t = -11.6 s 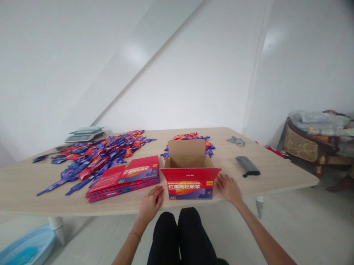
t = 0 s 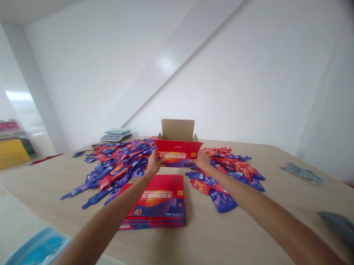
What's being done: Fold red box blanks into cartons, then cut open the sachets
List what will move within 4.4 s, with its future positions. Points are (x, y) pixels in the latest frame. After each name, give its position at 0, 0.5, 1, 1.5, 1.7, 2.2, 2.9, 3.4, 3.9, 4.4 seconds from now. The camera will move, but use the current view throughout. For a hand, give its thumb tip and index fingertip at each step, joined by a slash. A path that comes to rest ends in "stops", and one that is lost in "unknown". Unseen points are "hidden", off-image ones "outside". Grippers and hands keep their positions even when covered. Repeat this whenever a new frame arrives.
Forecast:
open red carton: (177, 149) (178, 154) (172, 150) (172, 156) (171, 156) (170, 156) (172, 153) stops
right hand: (193, 161)/(196, 155) (190, 160)/(193, 155) (187, 160)/(188, 155) (185, 163)/(186, 160) (184, 163)/(185, 160) (195, 158)/(193, 154) (225, 201)/(227, 210) (230, 196)/(231, 207) stops

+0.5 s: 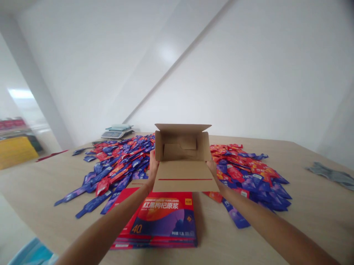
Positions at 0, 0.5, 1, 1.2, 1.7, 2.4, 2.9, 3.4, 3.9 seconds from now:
open red carton: (183, 153) (177, 148) (176, 155) (175, 155) (174, 154) (177, 151) (179, 153) stops
right hand: (199, 160)/(202, 155) (194, 160)/(195, 155) (191, 164)/(193, 159) (190, 163)/(192, 159) (203, 158)/(201, 153) (247, 216)/(249, 227) (252, 210)/(254, 222) (249, 209)/(252, 221) (249, 210)/(253, 223)

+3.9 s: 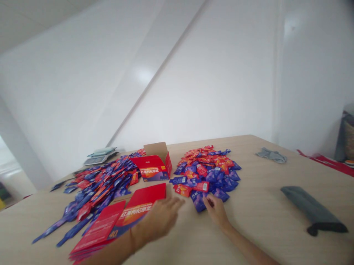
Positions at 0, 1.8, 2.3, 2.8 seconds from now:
left hand: (176, 215)/(183, 202) (91, 227)/(89, 231) (97, 222)/(92, 228) (98, 214)/(94, 218)

